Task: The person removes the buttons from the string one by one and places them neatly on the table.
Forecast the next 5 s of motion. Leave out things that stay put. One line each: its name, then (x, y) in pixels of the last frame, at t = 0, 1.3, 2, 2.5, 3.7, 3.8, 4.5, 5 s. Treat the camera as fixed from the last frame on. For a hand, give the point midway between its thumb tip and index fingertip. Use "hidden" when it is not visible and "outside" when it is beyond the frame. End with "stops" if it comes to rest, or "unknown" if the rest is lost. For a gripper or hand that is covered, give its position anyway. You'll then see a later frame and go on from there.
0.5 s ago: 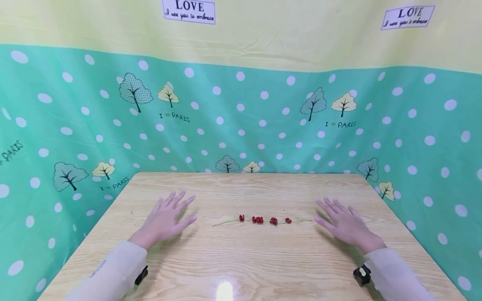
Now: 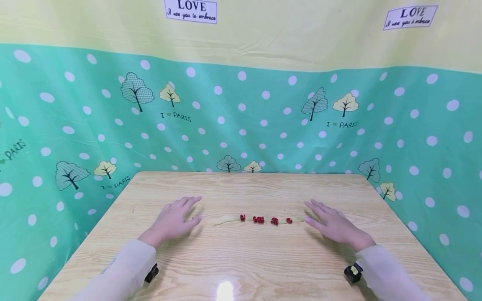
red button: (241, 218) (241, 218) (241, 218) (242, 217) (243, 214) (243, 213) (245, 206) (246, 203)
red button: (244, 218) (244, 218) (244, 218) (244, 218) (246, 216) (246, 215) (250, 208) (249, 208)
left hand: (197, 208) (227, 216) (232, 217) (239, 218) (242, 219) (242, 217) (245, 208) (245, 206)
right hand: (306, 212) (266, 217) (248, 219) (244, 220) (246, 219) (246, 218) (250, 211) (247, 210)

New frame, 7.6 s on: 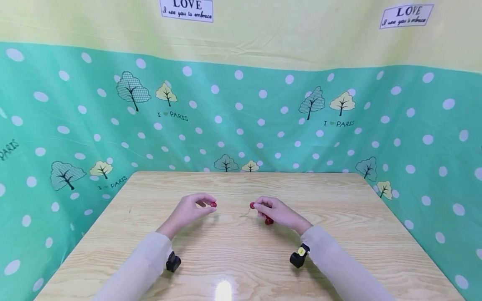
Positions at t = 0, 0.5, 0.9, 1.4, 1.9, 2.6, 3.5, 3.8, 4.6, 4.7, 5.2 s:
red button: (213, 204) (205, 210) (211, 216) (221, 220) stops
red button: (252, 205) (251, 206) (251, 207) (250, 208) (250, 208) (250, 209) (248, 208) (245, 206) (236, 204) (234, 204) (224, 203)
left hand: (211, 207) (203, 213) (209, 219) (220, 224) (221, 223) (236, 212) (249, 213) (247, 211) (235, 208) (233, 207) (223, 206)

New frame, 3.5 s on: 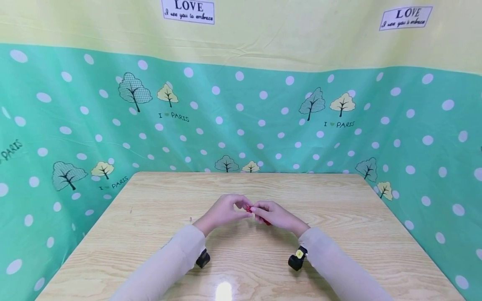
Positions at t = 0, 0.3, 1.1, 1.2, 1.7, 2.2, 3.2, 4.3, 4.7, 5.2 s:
red button: (249, 208) (246, 206) (237, 204) (234, 204) (225, 203) (218, 204) (217, 216) (218, 220) (218, 220) hidden
left hand: (250, 213) (247, 211) (236, 208) (234, 207) (224, 206) (217, 207) (216, 221) (217, 223) (217, 223) (234, 215)

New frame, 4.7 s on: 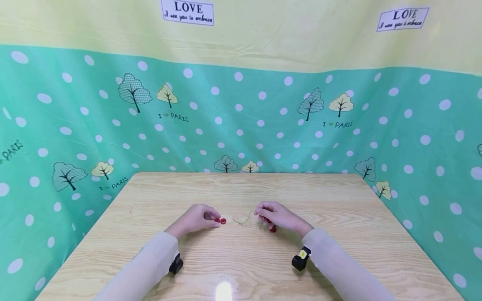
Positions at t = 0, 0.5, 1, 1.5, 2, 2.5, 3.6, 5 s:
red button: hidden hidden hidden (258, 218) (255, 214) (254, 211) (249, 211) (224, 208)
left hand: (216, 222) (233, 215) (249, 214) (245, 210) (240, 207) (243, 213) (248, 215) (223, 213)
right hand: (254, 215) (253, 215) (252, 215) (251, 226) (252, 223) (252, 218) stops

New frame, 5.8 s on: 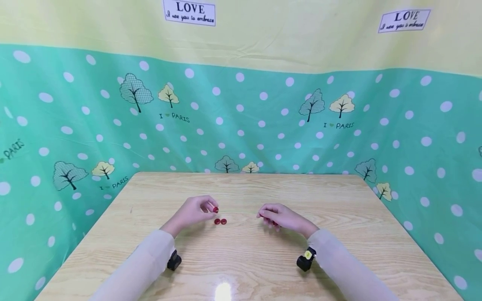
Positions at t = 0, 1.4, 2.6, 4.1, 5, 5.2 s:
red button: (215, 210) (211, 218) (212, 220) hidden hidden hidden
left hand: (213, 213) (208, 222) (209, 222) (250, 217) (258, 221) (257, 221)

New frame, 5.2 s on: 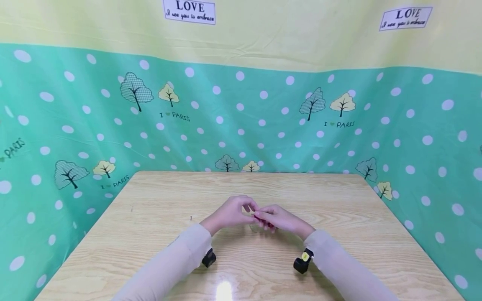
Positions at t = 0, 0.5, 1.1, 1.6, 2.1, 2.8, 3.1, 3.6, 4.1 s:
red button: (255, 215) (255, 216) (251, 212) (247, 210) (243, 208) (232, 206) (226, 206) (218, 207) (211, 207)
left hand: (257, 220) (256, 220) (249, 217) (245, 215) (241, 213) (229, 211) (223, 210) (216, 211) (209, 212)

